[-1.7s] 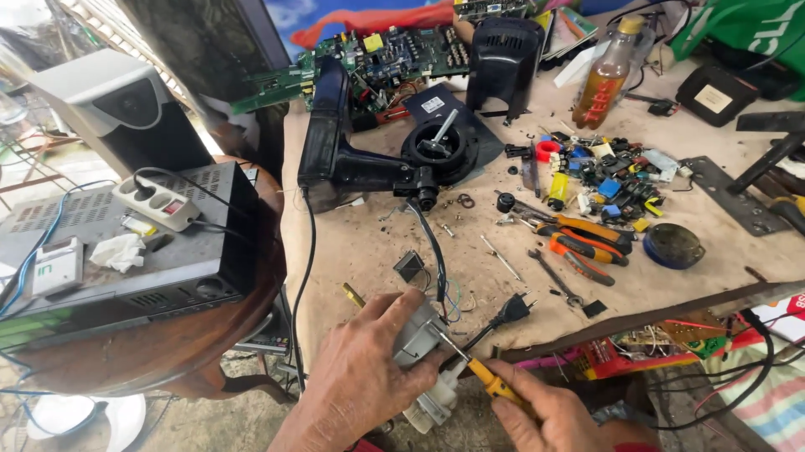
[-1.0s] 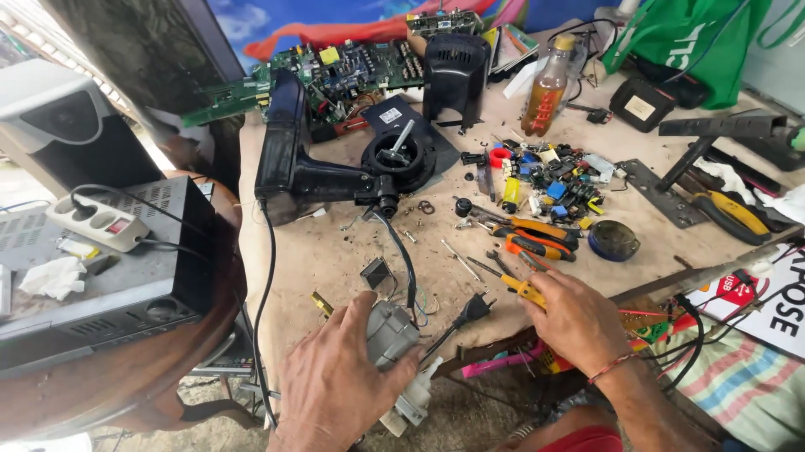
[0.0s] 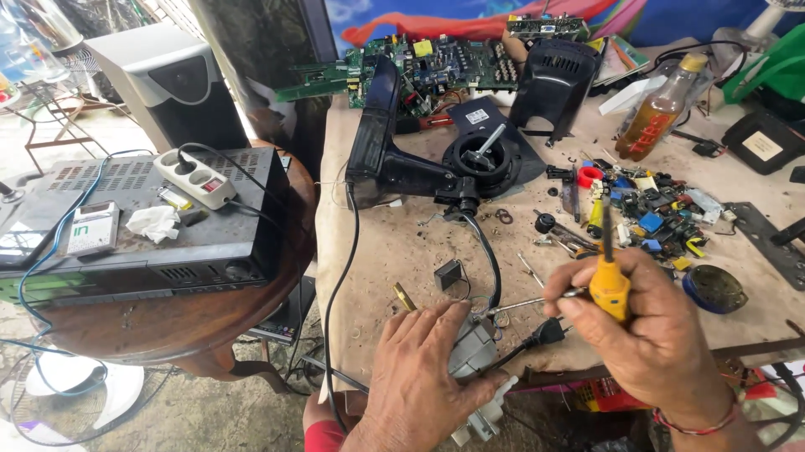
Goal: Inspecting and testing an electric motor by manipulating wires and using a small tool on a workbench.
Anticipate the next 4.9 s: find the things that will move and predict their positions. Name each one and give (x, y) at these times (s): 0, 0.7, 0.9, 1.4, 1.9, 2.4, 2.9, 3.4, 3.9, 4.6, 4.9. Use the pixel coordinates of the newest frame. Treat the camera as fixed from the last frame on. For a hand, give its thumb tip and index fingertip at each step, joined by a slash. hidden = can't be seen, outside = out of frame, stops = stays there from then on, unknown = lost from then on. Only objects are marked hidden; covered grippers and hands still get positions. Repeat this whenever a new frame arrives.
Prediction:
grey metal fan motor: (475, 364) (475, 363) (471, 374) (488, 389) (469, 376) (460, 367) (462, 362) (459, 364) stops
yellow-handled screwdriver: (609, 282) (532, 311) (480, 344) (513, 333) (496, 440) (487, 417) (495, 423) (497, 419) (493, 418) (508, 408) (502, 400)
small steel wrench: (526, 303) (500, 315) (493, 317) (473, 322) (458, 327) (436, 314) (436, 308) (435, 307) (443, 306) (445, 299) (448, 305)
left hand: (505, 381)/(466, 306) (503, 378)/(468, 316) (488, 381)/(473, 316) (508, 343)/(478, 324) (472, 322)/(464, 326) (453, 313)/(453, 317) (455, 310)/(455, 317) (453, 310)/(451, 315) (465, 305)/(454, 326) (465, 297)/(444, 328) (470, 299)/(451, 324)
right hand: (572, 313)/(578, 287) (512, 331)/(509, 298) (490, 359)/(472, 329) (509, 349)/(500, 313) outside/(502, 431) (512, 441)/(489, 407) (524, 447)/(500, 417) (529, 447)/(509, 414) (517, 436)/(487, 424) (540, 441)/(533, 394) (532, 401)/(509, 421)

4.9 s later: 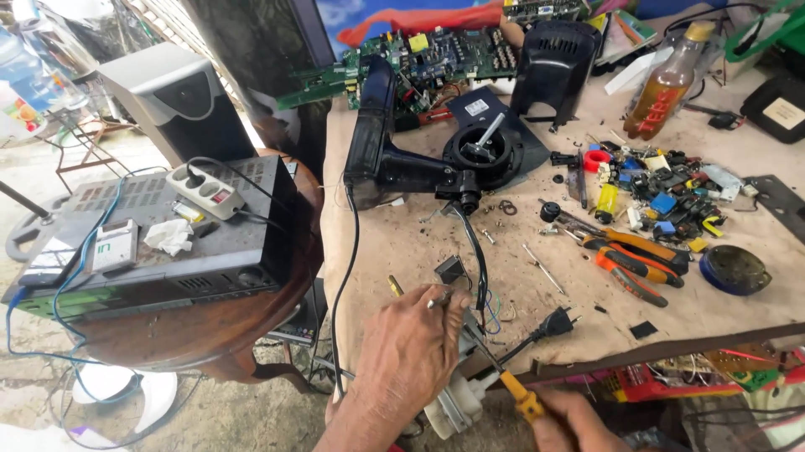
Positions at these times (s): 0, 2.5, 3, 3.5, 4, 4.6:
grey metal fan motor: (458, 364) (459, 374) (424, 356) (424, 354) (421, 351) (420, 343)
yellow-handled screwdriver: (518, 392) (529, 407) (520, 387) (521, 387) (522, 377) (522, 373)
small steel wrench: (438, 303) (420, 279) hidden hidden hidden hidden
left hand: (465, 295)/(450, 321) (452, 325)/(472, 328) (422, 300)/(444, 298) (434, 296)/(444, 295) (428, 288)/(438, 290) (421, 281)/(435, 284)
right hand: (548, 392)/(526, 413) (563, 426)/(561, 429) (563, 439)/(574, 408) (556, 437)/(549, 424) (548, 432)/(567, 400) (551, 429)/(584, 386)

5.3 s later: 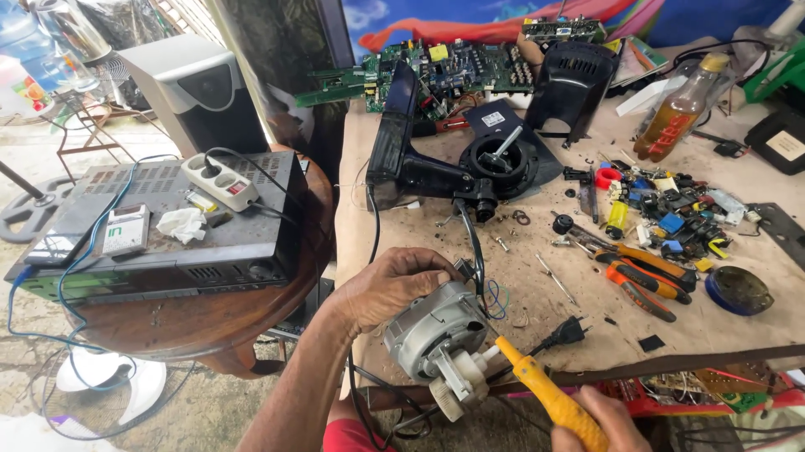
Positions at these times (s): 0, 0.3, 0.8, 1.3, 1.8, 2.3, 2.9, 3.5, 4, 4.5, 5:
yellow-handled screwdriver: (528, 373) (526, 377) (527, 372) (528, 370) (527, 375) (538, 379) (597, 307) stops
left hand: (444, 285)/(455, 286) (444, 286)/(454, 283) (445, 282)/(455, 281) (444, 280)/(452, 281) (446, 276)/(453, 283) (441, 270)/(450, 280) (427, 257)/(437, 274) (424, 259)/(431, 268) (429, 266)/(437, 273) (430, 272)/(437, 274) (424, 276)/(432, 272)
right hand: (564, 436)/(591, 395) (554, 437)/(568, 403) (556, 433)/(571, 400) (558, 432)/(563, 403) (547, 421)/(560, 412) (572, 441)/(589, 415) (606, 337)/(619, 311) (451, 290)/(455, 281) (458, 292)/(462, 272) (448, 295)/(456, 274) (446, 293)/(456, 274)

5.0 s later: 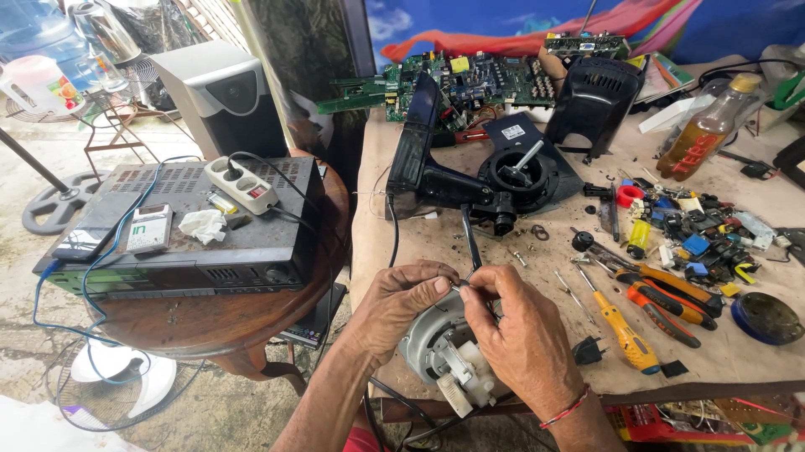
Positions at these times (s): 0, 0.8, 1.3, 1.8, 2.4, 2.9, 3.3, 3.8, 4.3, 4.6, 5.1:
grey metal fan motor: (443, 345) (446, 347) (460, 337) (465, 333) (525, 341) (530, 342) (539, 347) (548, 379) (531, 340) (533, 350) (509, 353)
yellow-handled screwdriver: (619, 325) (619, 325) (619, 325) (626, 308) (640, 330) (596, 430) (592, 424) (634, 443) (602, 337) (615, 426) (578, 419)
long thin metal bolt: (460, 288) (461, 291) (554, 271) (576, 296) stops
left hand: (446, 286)/(452, 282) (440, 299)/(449, 248) (439, 295)/(427, 295) (464, 357)/(437, 288) (538, 364)/(502, 284) (559, 366)/(502, 295) (564, 373)/(510, 304) (575, 436)/(532, 356) (552, 363)/(497, 302) (564, 392)/(506, 321) (428, 305)/(433, 283)
right hand: (466, 303)/(478, 285) (470, 303)/(478, 291) (563, 268)/(570, 259) (610, 322)/(619, 306) (646, 363)/(653, 332) outside/(610, 427) outside/(613, 432) outside/(595, 425) (578, 359)/(583, 328) (578, 428)/(587, 407) (539, 419)/(560, 396)

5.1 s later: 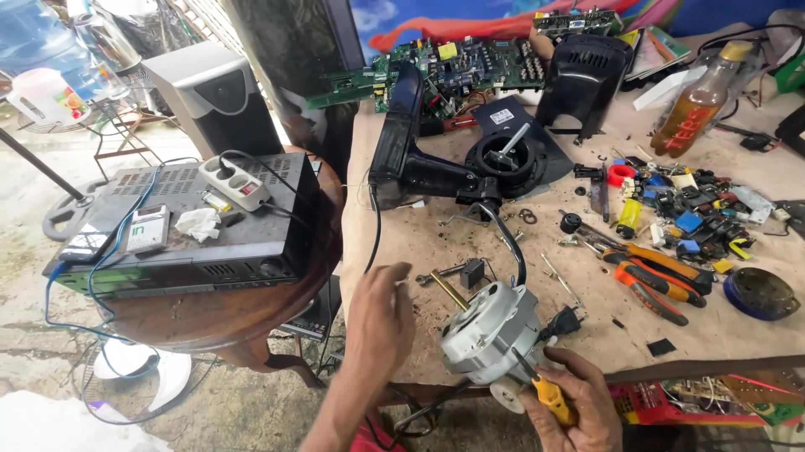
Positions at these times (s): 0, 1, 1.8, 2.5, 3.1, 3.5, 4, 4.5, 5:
grey metal fan motor: (493, 334) (486, 331) (490, 333) (489, 334) (491, 330) (514, 301) (538, 304) stops
yellow-handled screwdriver: (548, 394) (546, 391) (545, 391) (543, 391) (535, 388) (555, 334) (575, 357) (565, 360) (564, 366)
small steel wrench: (440, 274) (386, 303) (431, 366) (436, 364) (431, 372) (474, 278) (505, 257) stops
left hand: (405, 291)/(410, 269) (351, 310)/(357, 306) (415, 362)/(428, 317) (463, 363)/(457, 343) (469, 350)/(465, 336) (499, 275)/(496, 262) (520, 264)/(519, 253) stops
right hand: (522, 396)/(543, 373) (523, 395)/(541, 370) (520, 400)/(537, 373) (516, 399)/(534, 370) (507, 394)/(526, 366) (526, 347)/(542, 324) (577, 393)/(581, 358) (580, 394)/(583, 359) (587, 396)/(567, 367)

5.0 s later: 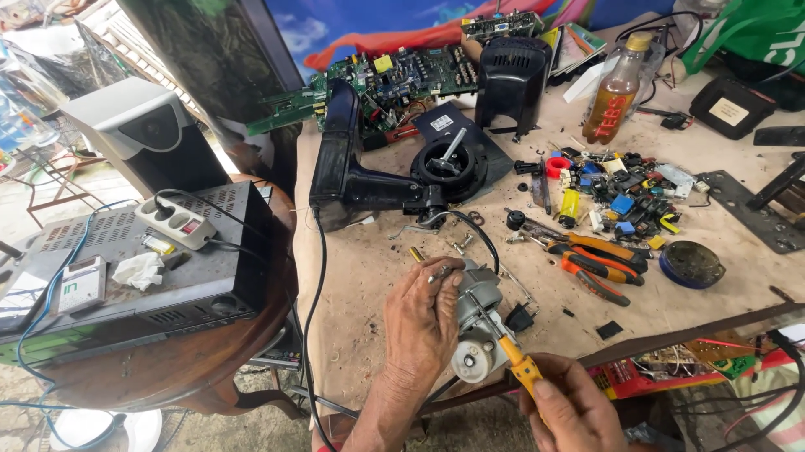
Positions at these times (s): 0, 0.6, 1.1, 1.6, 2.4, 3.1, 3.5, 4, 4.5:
yellow-handled screwdriver: (521, 365) (539, 359) (534, 369) (537, 357) (526, 357) (527, 355) (536, 347) (524, 354) (523, 352)
small steel wrench: (440, 272) (461, 284) (448, 265) (436, 252) (423, 251) (423, 255) (419, 252) (419, 254) (412, 252)
left hand: (459, 278)/(459, 268) (469, 287)/(470, 275) (459, 272)/(453, 276) (450, 266)/(444, 273) (442, 261)/(441, 272) (443, 263)/(441, 274) (439, 263)/(438, 274) stops
right hand: (544, 392)/(524, 366) (552, 400)/(550, 367) (576, 368)/(539, 370) (614, 358)/(550, 352) (578, 392)/(569, 371) (552, 399)/(564, 392) (572, 386)/(580, 354) (547, 395)/(560, 379) (554, 395)/(556, 390)

